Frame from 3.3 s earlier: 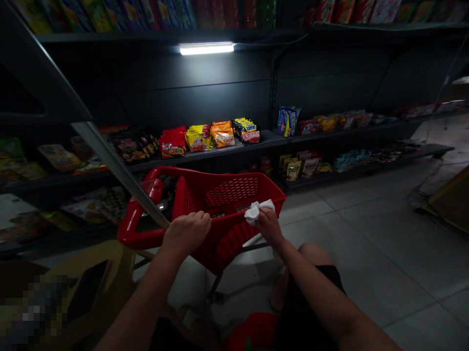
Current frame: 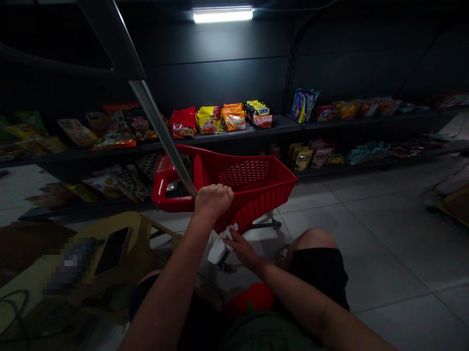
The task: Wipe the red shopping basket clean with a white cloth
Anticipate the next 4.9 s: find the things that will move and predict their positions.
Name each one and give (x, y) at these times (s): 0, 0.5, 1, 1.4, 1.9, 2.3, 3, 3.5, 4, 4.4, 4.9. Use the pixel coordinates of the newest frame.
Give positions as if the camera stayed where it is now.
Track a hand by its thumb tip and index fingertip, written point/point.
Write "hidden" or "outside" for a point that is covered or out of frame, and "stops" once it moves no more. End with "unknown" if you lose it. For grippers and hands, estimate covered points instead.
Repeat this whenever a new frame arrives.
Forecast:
white cloth: (222, 246) (232, 232) (241, 219) (249, 208) (262, 200) (256, 208) (270, 202) (242, 239) (265, 207) (245, 217) (271, 204)
left hand: (228, 189)/(224, 194) (230, 191)/(225, 196) (228, 190)/(224, 197) (230, 200)/(234, 191) (228, 200)/(231, 192) (227, 200)/(230, 194) (224, 202)/(228, 197) (223, 204)/(226, 199) (229, 207)/(231, 200) stops

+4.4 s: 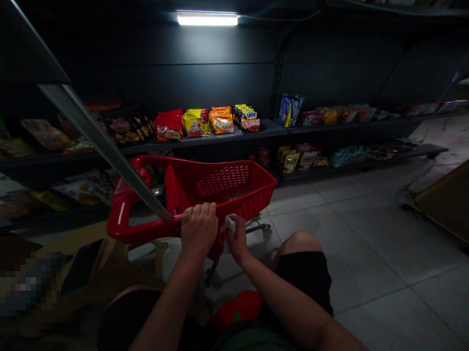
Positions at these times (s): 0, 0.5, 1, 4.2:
white cloth: (230, 223) (257, 209) (256, 211) (262, 214)
right hand: (232, 230)/(233, 217) (262, 204)/(267, 201) (252, 211)/(260, 206) (261, 210)/(266, 208)

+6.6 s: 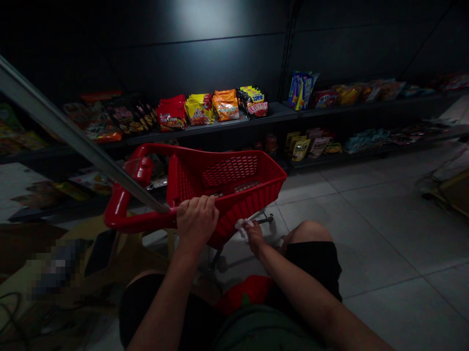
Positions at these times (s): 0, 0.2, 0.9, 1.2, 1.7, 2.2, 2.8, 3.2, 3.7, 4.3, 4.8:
white cloth: (243, 226) (270, 209) (261, 199) (234, 220) (228, 231) (247, 213) (263, 203) (263, 203) (256, 209) (262, 210) (259, 215)
left hand: (213, 207)/(215, 199) (213, 207)/(215, 200) (229, 201)/(234, 193) (229, 202)/(235, 192) (229, 203)/(236, 194) (229, 205)/(236, 195) (219, 210)/(226, 201) (214, 213)/(221, 203) (215, 208)/(221, 199) (211, 205)/(217, 198) (211, 206)/(217, 198)
right hand: (243, 224)/(248, 223) (270, 205)/(273, 207) (263, 195)/(267, 195) (231, 220)/(234, 217) (222, 233)/(224, 226) (245, 209)/(249, 207) (264, 199)/(267, 198) (261, 201)/(265, 200) (259, 204)/(262, 203) (266, 206)/(268, 204) (262, 210)/(265, 210)

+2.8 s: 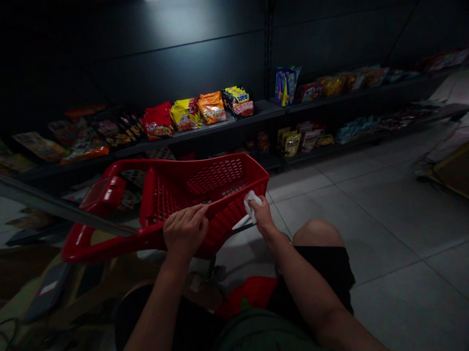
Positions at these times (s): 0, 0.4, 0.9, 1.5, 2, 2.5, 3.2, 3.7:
red shopping cart basket: (191, 200) (189, 202) (189, 198) (191, 197) (190, 197) (195, 195) (196, 195) (200, 194)
white cloth: (251, 203) (251, 203) (246, 209) (253, 210) (250, 215) (250, 216) (261, 206) hidden
right hand: (252, 199)/(256, 198) (249, 201)/(254, 200) (248, 205)/(252, 203) (256, 205)/(259, 204) (252, 210)/(256, 209) (251, 209)/(255, 208) (262, 201)/(266, 201) unknown

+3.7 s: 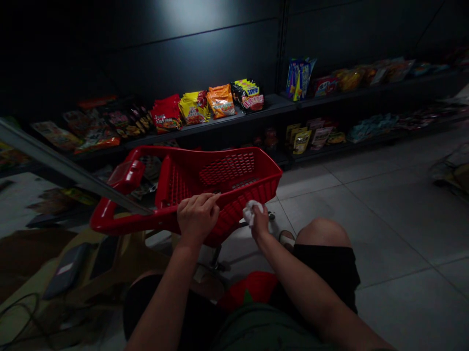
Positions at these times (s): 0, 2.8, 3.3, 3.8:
red shopping cart basket: (209, 188) (194, 180) stops
left hand: (214, 204)/(220, 196) (224, 192)/(222, 188) (231, 195)/(232, 186) (228, 199)/(229, 190)

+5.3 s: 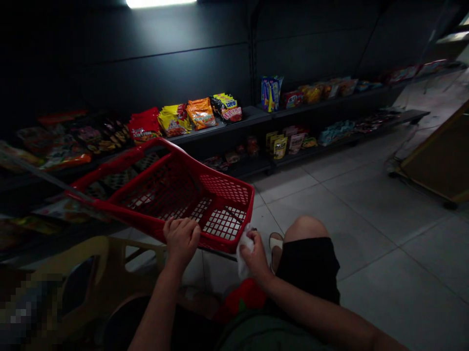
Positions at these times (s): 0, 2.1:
red shopping cart basket: (183, 200) (191, 225)
white cloth: (244, 251) (181, 234)
left hand: (196, 226)/(197, 232) (150, 211)/(136, 196)
right hand: (246, 242)/(249, 232) (171, 226)/(172, 223)

